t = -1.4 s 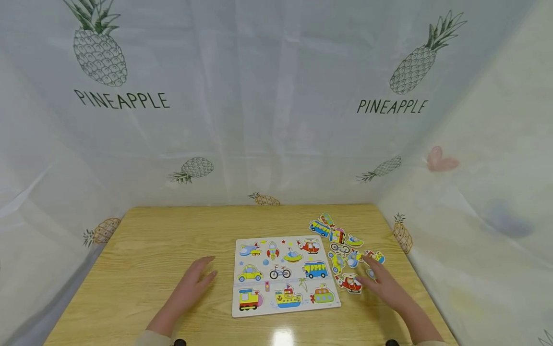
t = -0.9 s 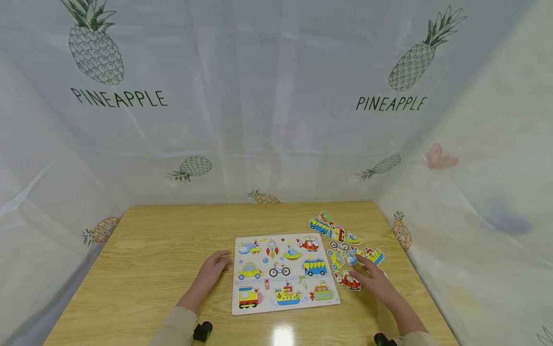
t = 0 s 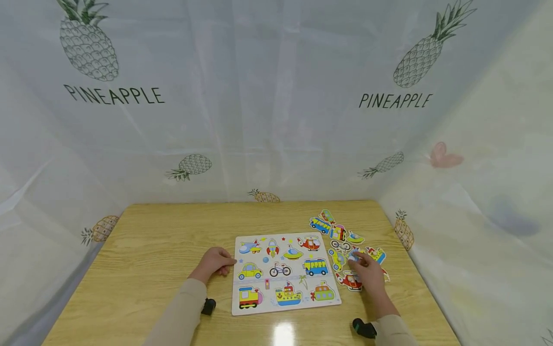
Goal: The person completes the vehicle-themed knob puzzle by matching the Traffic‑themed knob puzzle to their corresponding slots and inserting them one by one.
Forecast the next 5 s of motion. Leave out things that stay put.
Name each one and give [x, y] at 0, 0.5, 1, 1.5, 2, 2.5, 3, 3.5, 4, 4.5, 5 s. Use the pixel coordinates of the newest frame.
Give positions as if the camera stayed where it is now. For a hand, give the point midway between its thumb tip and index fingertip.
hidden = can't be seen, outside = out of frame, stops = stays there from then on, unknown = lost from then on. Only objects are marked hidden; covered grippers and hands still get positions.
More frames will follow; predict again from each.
blue and yellow airplane puzzle piece: [354, 256] [356, 255] [356, 256] [355, 257] [355, 260] [349, 261] [323, 261] [283, 260] [263, 256] [247, 250] [243, 252]
right hand: [356, 259] [359, 258] [359, 259] [359, 258] [361, 260] [357, 260] [330, 262] [288, 259] [265, 255] [250, 249] [245, 252]

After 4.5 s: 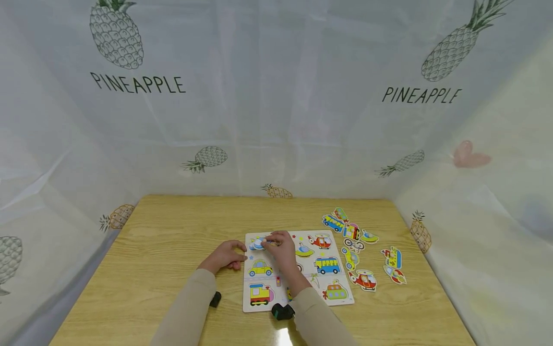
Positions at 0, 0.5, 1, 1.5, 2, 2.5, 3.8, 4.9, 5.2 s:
right hand: [263, 244] [258, 246] [257, 245] [257, 245] [257, 245] [257, 244] [280, 243] [352, 260] [370, 268]

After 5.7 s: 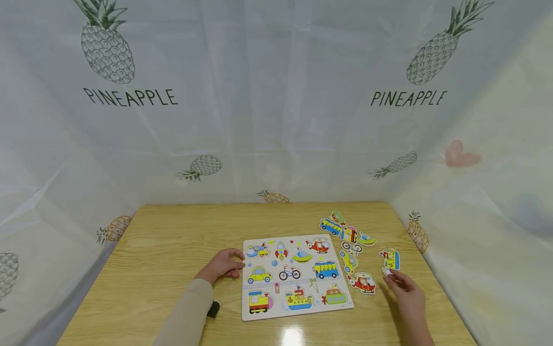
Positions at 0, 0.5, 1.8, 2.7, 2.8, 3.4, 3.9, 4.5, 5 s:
red and white rocket puzzle piece: [389, 275] [390, 275] [387, 276] [378, 277] [371, 274] [345, 269] [318, 268] [291, 256] [283, 251]
right hand: [394, 278] [399, 281] [398, 281] [385, 279] [378, 276] [348, 269] [320, 269] [294, 258] [286, 252]

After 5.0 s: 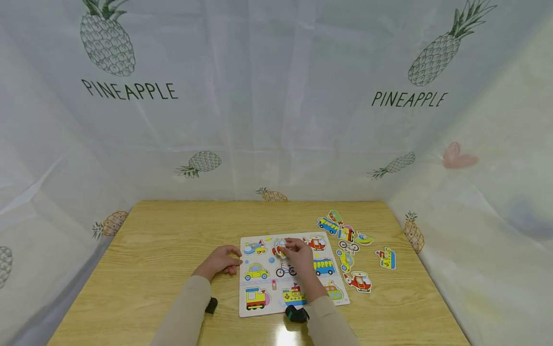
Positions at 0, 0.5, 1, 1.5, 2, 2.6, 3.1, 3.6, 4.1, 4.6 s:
right hand: [283, 250] [279, 247] [280, 250] [278, 252] [279, 252] [279, 253] [279, 253] [278, 250] [292, 245] [315, 253]

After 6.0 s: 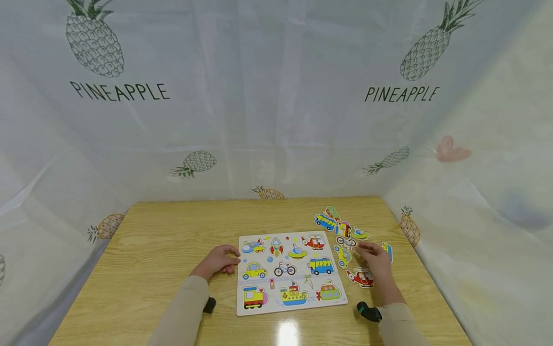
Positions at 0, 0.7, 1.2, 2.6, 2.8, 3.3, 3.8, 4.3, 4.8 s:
yellow and blue flying saucer puzzle piece: [360, 234] [360, 234] [359, 234] [356, 238] [358, 238] [357, 240] [355, 243] [347, 240] [325, 244]
right hand: [362, 248] [365, 238] [365, 238] [364, 241] [364, 241] [362, 244] [359, 245] [353, 242] [329, 247]

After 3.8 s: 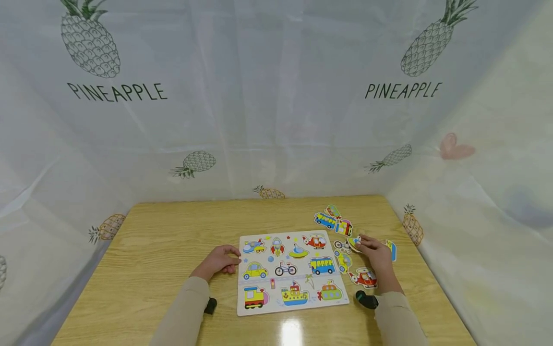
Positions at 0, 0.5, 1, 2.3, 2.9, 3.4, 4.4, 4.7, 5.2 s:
yellow and blue flying saucer puzzle piece: [356, 242] [348, 239] [326, 244] [299, 246] [297, 247] stops
right hand: [361, 244] [354, 241] [330, 246] [304, 245] [302, 246] stops

